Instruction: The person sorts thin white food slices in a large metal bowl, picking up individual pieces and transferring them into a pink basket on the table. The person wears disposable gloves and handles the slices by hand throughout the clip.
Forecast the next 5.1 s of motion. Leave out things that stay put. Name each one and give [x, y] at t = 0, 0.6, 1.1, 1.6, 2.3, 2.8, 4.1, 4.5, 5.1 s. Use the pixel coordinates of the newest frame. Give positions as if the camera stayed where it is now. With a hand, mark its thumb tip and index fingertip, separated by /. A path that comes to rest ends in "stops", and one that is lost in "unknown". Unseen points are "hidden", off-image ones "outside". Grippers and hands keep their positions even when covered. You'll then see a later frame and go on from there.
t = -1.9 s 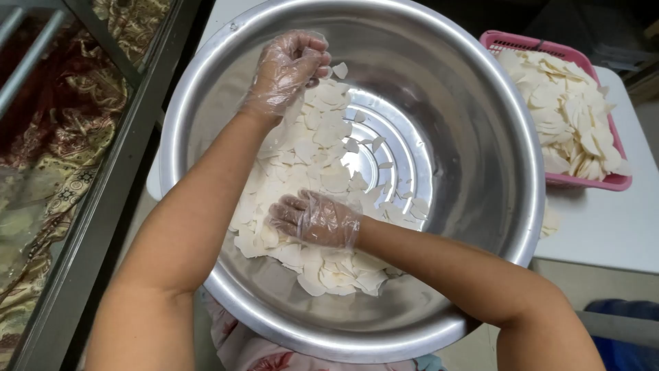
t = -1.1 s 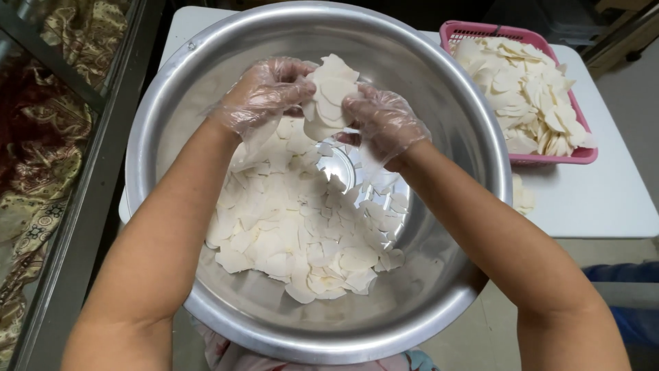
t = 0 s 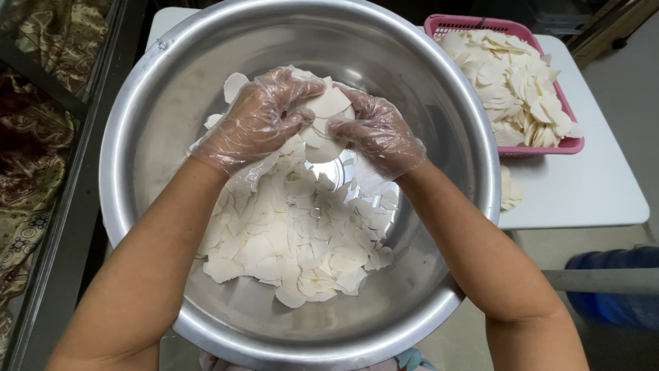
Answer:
bunch of thin white slices: [324, 113] [324, 121] [322, 114] [330, 101] [342, 118] [360, 127] [342, 132] [337, 121] [328, 110]
small stack of white slices: hidden hidden [287, 65] [289, 83] [313, 109] [304, 100] [312, 117] [297, 105] [306, 103]
left hand: [310, 110]/[320, 84] [317, 110]/[312, 95] [290, 74]/[289, 74] [304, 103]/[299, 100] [335, 115]/[332, 109] [307, 97]/[306, 90] [316, 133]/[328, 113] [297, 108]/[301, 94] [307, 104]/[299, 84]
right hand: [327, 127]/[316, 89] [324, 126]/[310, 100] [338, 120]/[335, 87] [352, 119]/[338, 74] [357, 99]/[335, 97] [383, 84]/[329, 88] [372, 79]/[304, 102] [360, 88]/[315, 97] [330, 132]/[333, 92]

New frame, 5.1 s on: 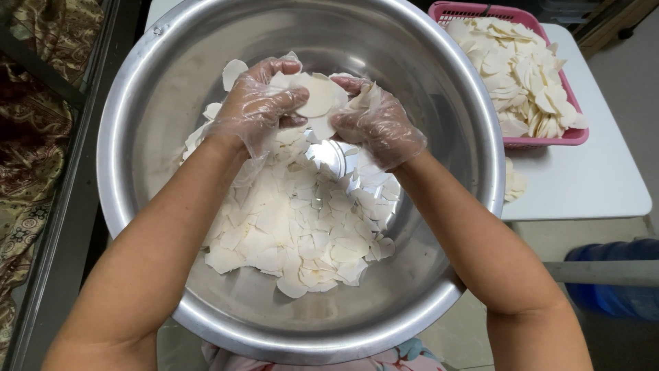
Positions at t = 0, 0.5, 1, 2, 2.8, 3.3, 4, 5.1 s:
bunch of thin white slices: [329, 101] [328, 98] [338, 97] [336, 104] [360, 106] [357, 104] [350, 112] [351, 87]
small stack of white slices: [307, 93] [308, 93] [295, 76] [308, 94] [309, 105] [311, 102] [306, 94] [312, 115]
left hand: [307, 94]/[300, 73] [302, 89]/[293, 79] [284, 75]/[284, 62] [304, 84]/[294, 83] [305, 98]/[302, 95] [317, 92]/[322, 77] [310, 80]/[304, 82] [332, 112]/[326, 102]
right hand: [331, 123]/[335, 82] [340, 117]/[342, 77] [356, 98]/[352, 70] [337, 112]/[343, 76] [375, 85]/[353, 78] [380, 97]/[350, 74] [352, 125]/[335, 76] [357, 83]/[349, 79]

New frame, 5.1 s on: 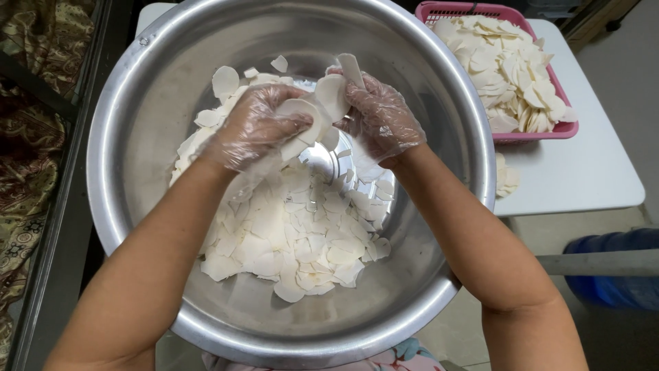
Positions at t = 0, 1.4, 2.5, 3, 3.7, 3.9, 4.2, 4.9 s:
bunch of thin white slices: [338, 91] [331, 103] [330, 97] [340, 79] [333, 125] [323, 122] [315, 127] [320, 116]
small stack of white slices: [300, 120] [289, 95] [270, 91] [287, 102] hidden hidden hidden hidden
left hand: [319, 117]/[313, 106] [283, 88]/[299, 87] [274, 83]/[271, 59] [288, 91]/[289, 75] [332, 117]/[335, 88] [301, 96]/[313, 77] [302, 106]/[306, 85] [78, 25]/[83, 8]
right hand: [343, 86]/[335, 82] [339, 82]/[334, 94] [343, 89]/[334, 97] [351, 87]/[347, 82] [326, 97]/[318, 98] [337, 98]/[323, 103] [345, 97]/[308, 102] [334, 94]/[314, 93]

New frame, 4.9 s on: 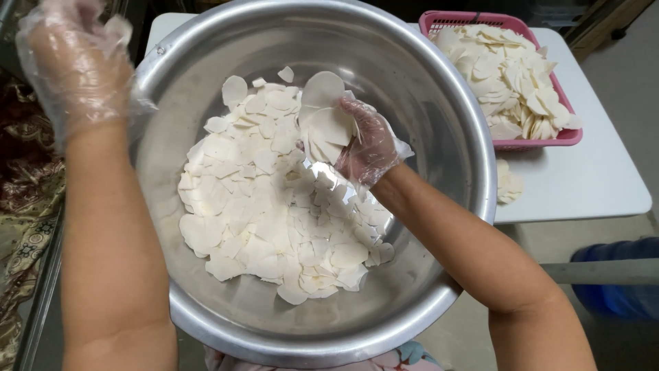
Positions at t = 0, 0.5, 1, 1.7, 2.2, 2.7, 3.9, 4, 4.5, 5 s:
bunch of thin white slices: [325, 118] [330, 107] [318, 134] [313, 140] [410, 53] [491, 63] hidden hidden hidden hidden
small stack of white slices: hidden hidden [285, 80] [294, 90] [263, 60] [282, 69] hidden hidden hidden hidden
round white slice: hidden hidden hidden hidden hidden hidden [507, 141] [488, 160] [482, 157] [488, 152]
left hand: [96, 31]/[102, 15] [153, 66]/[134, 82] [280, 65]/[282, 70] [301, 110]/[301, 107] [264, 47]/[261, 37] [279, 59]/[283, 56] [328, 107]/[333, 97] [329, 110]/[334, 100] [327, 112]/[333, 102] [323, 112]/[330, 102]
right hand: [339, 97]/[320, 97] [342, 86]/[333, 86] [353, 81]/[297, 99] [347, 86]/[299, 102] [448, 19]/[404, 25] [520, 61]/[514, 40] [526, 141]/[521, 142] [503, 159]/[501, 156] [465, 164]/[517, 158] [465, 165]/[483, 162]

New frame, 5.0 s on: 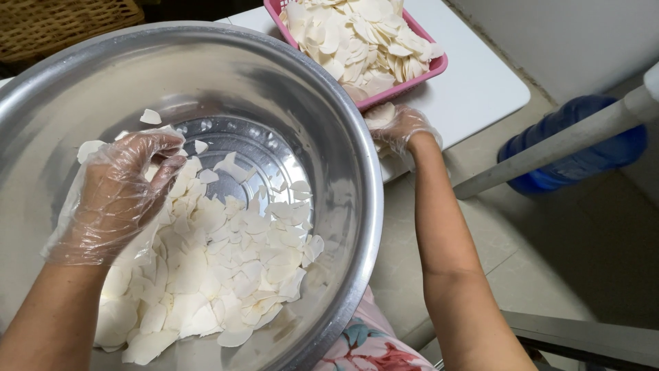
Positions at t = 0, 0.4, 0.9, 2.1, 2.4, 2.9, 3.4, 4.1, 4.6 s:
round white slice: [379, 115] [377, 114] [392, 113] hidden hidden hidden hidden hidden hidden
left hand: [181, 154]/[179, 142] [184, 158]/[183, 146] [184, 160]/[184, 147] [132, 141]/[139, 136] [128, 156]/[137, 151] [119, 198]/[137, 191] [136, 177]/[144, 176] [141, 172]/[151, 163] [174, 165]/[162, 170]
right hand: [364, 136]/[381, 125] [363, 125]/[374, 123] [384, 121]/[410, 108] [327, 84]/[318, 56] [238, 175]/[242, 187] [218, 218]/[208, 212] [222, 182]/[218, 186] [223, 173]/[221, 168] [228, 184]/[222, 185]

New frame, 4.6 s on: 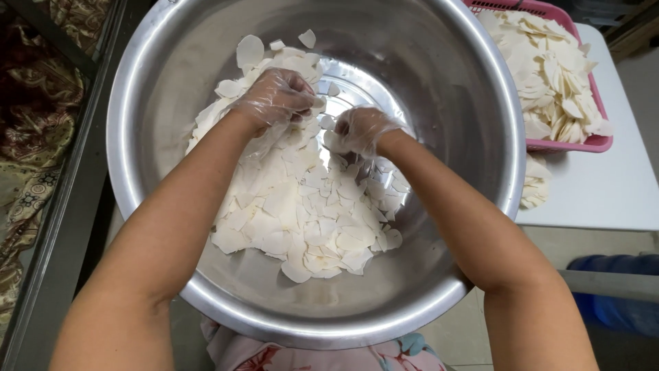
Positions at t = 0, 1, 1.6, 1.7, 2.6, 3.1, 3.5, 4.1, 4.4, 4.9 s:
bunch of thin white slices: [336, 140] [309, 136] [301, 133] [301, 131] [288, 130] [319, 88] [321, 76] [324, 77] [326, 82] [331, 74]
left hand: [318, 102]/[308, 101] [284, 44]/[279, 38] [285, 72]/[290, 71] [287, 75]/[292, 73] [285, 68]/[292, 68] [267, 61]/[262, 54] [294, 75]/[304, 42] [323, 95]/[328, 32] [313, 94]/[332, 49] [318, 89]/[313, 82]
right hand: [347, 144]/[338, 140] [305, 141]/[306, 117] [293, 138]/[294, 123] [295, 136]/[295, 121] [279, 133]/[283, 116] [332, 94]/[332, 82] [341, 82]/[341, 65] [344, 91]/[337, 72] [342, 91]/[340, 74] [352, 78]/[356, 85]

